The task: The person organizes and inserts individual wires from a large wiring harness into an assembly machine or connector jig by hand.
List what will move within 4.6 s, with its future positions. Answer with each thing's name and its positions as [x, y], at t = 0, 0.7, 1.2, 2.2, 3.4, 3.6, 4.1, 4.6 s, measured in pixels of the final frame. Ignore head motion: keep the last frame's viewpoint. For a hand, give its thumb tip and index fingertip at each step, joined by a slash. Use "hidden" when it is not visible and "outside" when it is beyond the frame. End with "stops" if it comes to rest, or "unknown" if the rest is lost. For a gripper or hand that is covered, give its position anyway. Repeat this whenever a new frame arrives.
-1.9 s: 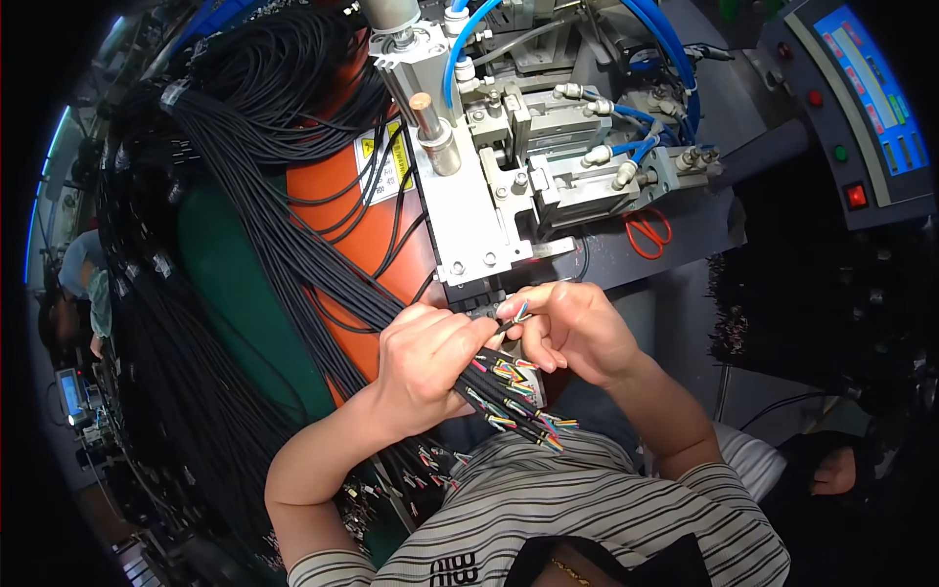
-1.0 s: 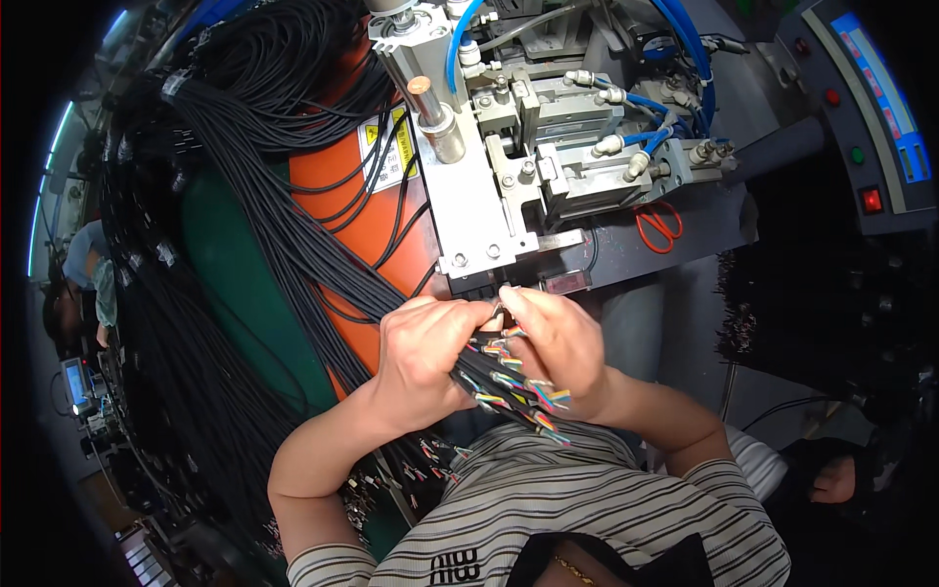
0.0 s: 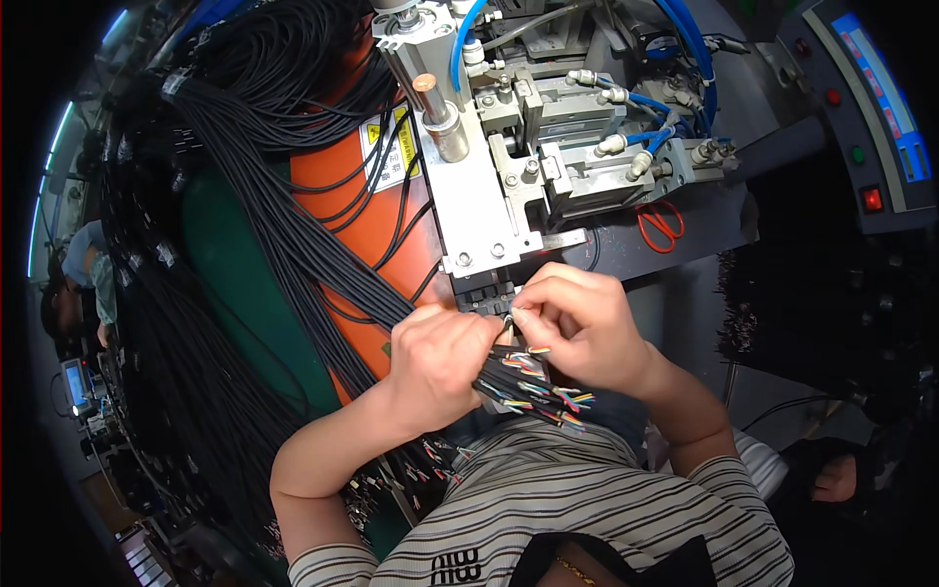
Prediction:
bundle of black cables with colored wire ends: [327, 263] [330, 266] [330, 264] [297, 261] [327, 268] stops
left hand: [502, 353]/[497, 328] [489, 345]/[509, 287] [493, 361]/[517, 299] [442, 331]/[454, 294] [499, 349]/[497, 325] [503, 345]/[496, 327] [491, 338]/[494, 326] [495, 329]/[495, 328]
right hand: [519, 315]/[517, 308] [533, 297]/[539, 293] [534, 301]/[539, 295] [531, 314]/[526, 290] [514, 312]/[507, 286] [514, 336]/[506, 289] [529, 320]/[503, 295] [526, 320]/[499, 293]

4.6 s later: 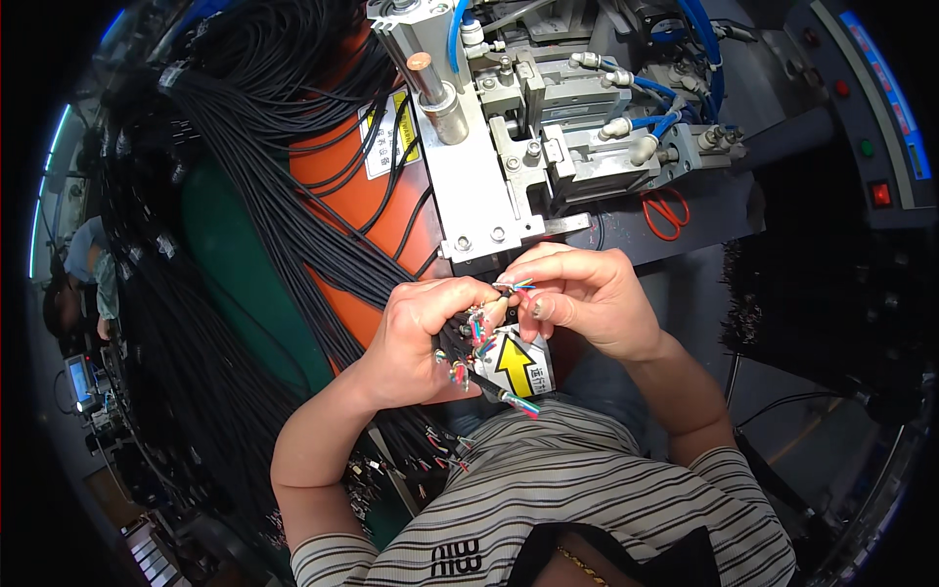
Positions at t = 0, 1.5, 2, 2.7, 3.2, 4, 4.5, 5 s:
left hand: [496, 316]/[496, 316] [497, 340]/[518, 285] [497, 324]/[518, 279] [467, 327]/[471, 302] [491, 357]/[481, 316] [506, 327]/[510, 299] [506, 322]/[497, 310] [506, 335]/[503, 320]
right hand: [527, 307]/[500, 279] [538, 287]/[541, 282] [536, 277]/[539, 268] [506, 326]/[488, 299] [520, 320]/[498, 291] [520, 303]/[512, 280] [538, 295]/[508, 279] [530, 298]/[522, 287]

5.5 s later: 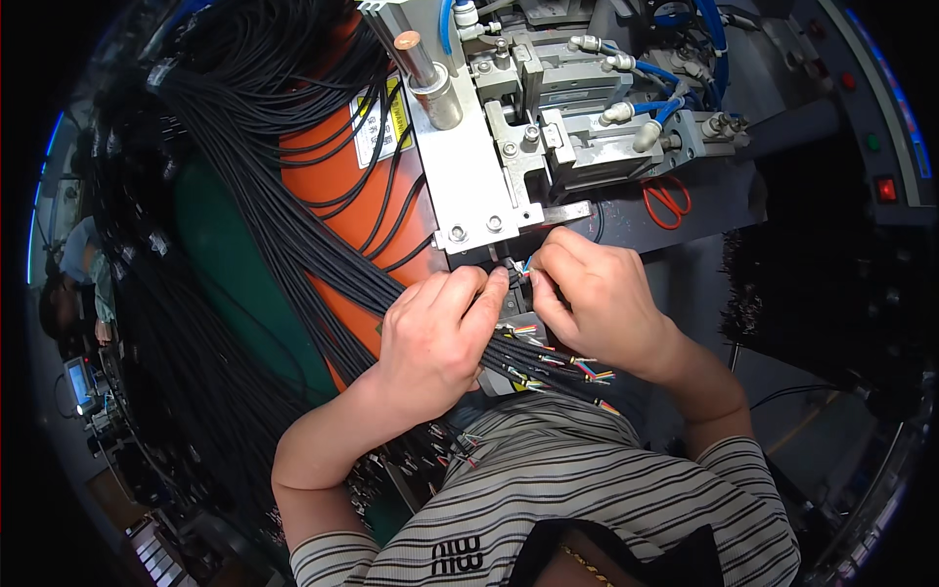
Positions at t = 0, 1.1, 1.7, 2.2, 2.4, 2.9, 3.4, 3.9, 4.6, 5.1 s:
bundle of black cables with colored wire ends: [320, 252] [302, 259] [316, 243] [319, 241] [320, 240] [321, 240] [324, 244] [324, 246] [324, 249] [305, 261]
left hand: [482, 328]/[504, 272] [434, 317]/[450, 278] [500, 317]/[488, 301] [503, 319]/[496, 292] [510, 333]/[497, 304] [500, 334]/[494, 318] [481, 329]/[513, 269] [478, 334]/[515, 270] [494, 319]/[516, 269] [436, 312]/[455, 273]
right hand: [538, 277]/[544, 273] [543, 269]/[541, 248] [534, 295]/[509, 286] [518, 302]/[508, 267] [536, 279]/[505, 278] [527, 289]/[524, 280] [541, 276]/[546, 273] [539, 273]/[541, 271] [539, 265]/[543, 262] [528, 304]/[516, 253]

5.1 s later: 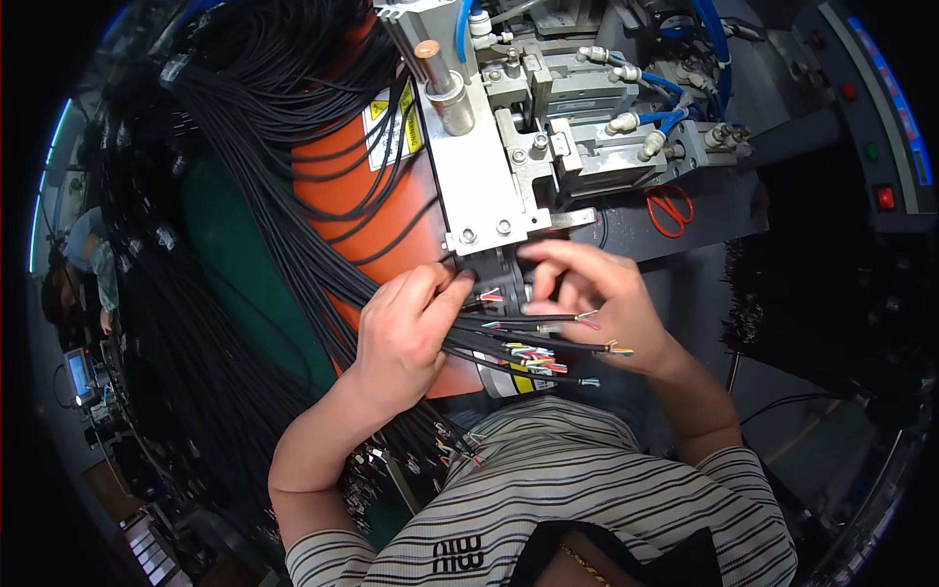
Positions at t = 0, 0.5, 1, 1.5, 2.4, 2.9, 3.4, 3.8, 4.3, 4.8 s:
bundle of black cables with colored wire ends: [314, 258] [328, 248] [333, 240] [335, 242] [334, 244] [334, 248] [335, 248] [332, 246] [318, 252] [329, 247]
left hand: [442, 312]/[462, 275] [497, 321]/[494, 293] [516, 316]/[522, 284] [524, 304]/[519, 284] [510, 327]/[515, 300] [492, 327]/[516, 268] [506, 321]/[519, 286] [471, 320]/[495, 280] [481, 340]/[492, 286] [497, 324]/[512, 280]
right hand: [533, 307]/[522, 257] [529, 289]/[517, 273] [536, 289]/[533, 275] [556, 272]/[525, 260] [540, 286]/[544, 281] [543, 281]/[548, 275] [543, 276]/[543, 264] [541, 269]/[543, 264] [537, 293]/[523, 283] [549, 266]/[529, 277]

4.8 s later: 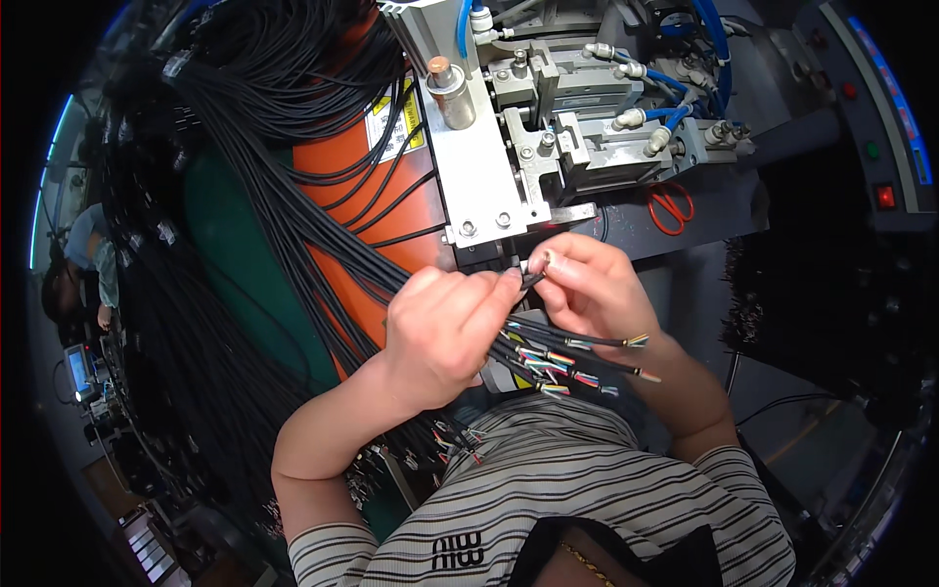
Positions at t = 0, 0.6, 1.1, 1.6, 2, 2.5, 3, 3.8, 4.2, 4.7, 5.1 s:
bundle of black cables with colored wire ends: [329, 241] [332, 234] [333, 236] [331, 232] [331, 233] [329, 233] [332, 238] [333, 241] [334, 241] [308, 255] [310, 256]
left hand: [496, 319]/[511, 275] [508, 317]/[527, 279] [516, 300]/[507, 298] [516, 329]/[504, 300] [491, 328]/[504, 295] [503, 327]/[510, 297] [517, 318]/[513, 301] [501, 316]/[515, 273] [503, 311]/[520, 267] [436, 311]/[457, 270] [484, 338]/[487, 300]
right hand: [548, 262]/[528, 272] [541, 286]/[534, 272] [533, 303]/[519, 257] [549, 268]/[517, 265] [551, 270]/[520, 265] [547, 275]/[525, 263] [540, 284]/[545, 278] [543, 277]/[544, 270] [540, 266]/[543, 261] [551, 285]/[541, 268] [548, 300]/[526, 280]

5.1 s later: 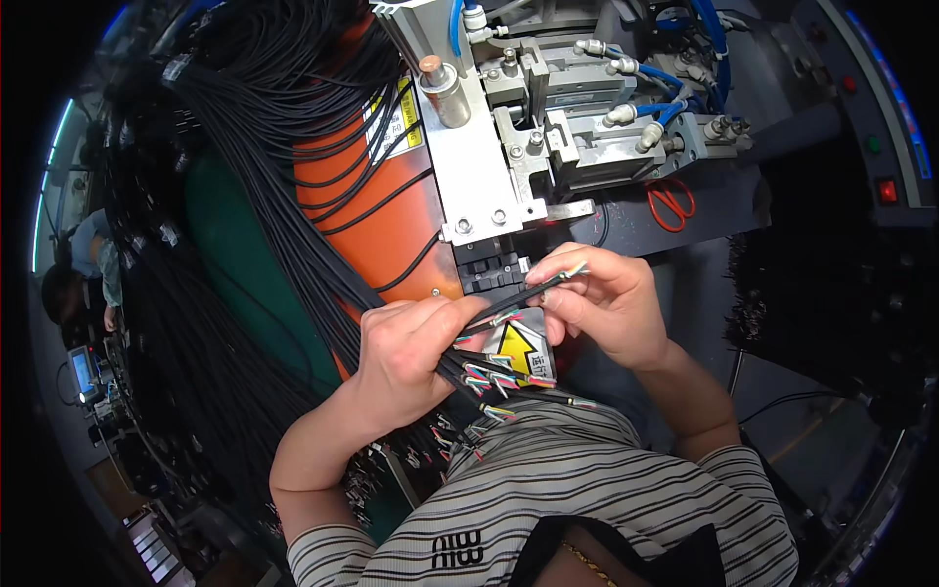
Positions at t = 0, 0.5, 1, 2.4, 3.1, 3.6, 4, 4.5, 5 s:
bundle of black cables with colored wire ends: [310, 257] [322, 246] [324, 250] [328, 252] [329, 249] [310, 258] [318, 261] stops
left hand: [483, 337]/[485, 299] [505, 333]/[514, 294] [500, 330]/[507, 300] [492, 320]/[515, 272] [501, 309]/[516, 269] [442, 320]/[464, 281] [493, 341]/[505, 284] [491, 365]/[496, 312] [483, 344]/[513, 292]
right hand: [546, 299]/[524, 279] [534, 302]/[521, 292] [522, 289]/[518, 255] [538, 273]/[550, 273] [537, 264]/[543, 259] [544, 262]/[547, 254] [536, 287]/[511, 273] [534, 291]/[509, 281] [532, 280]/[527, 272]

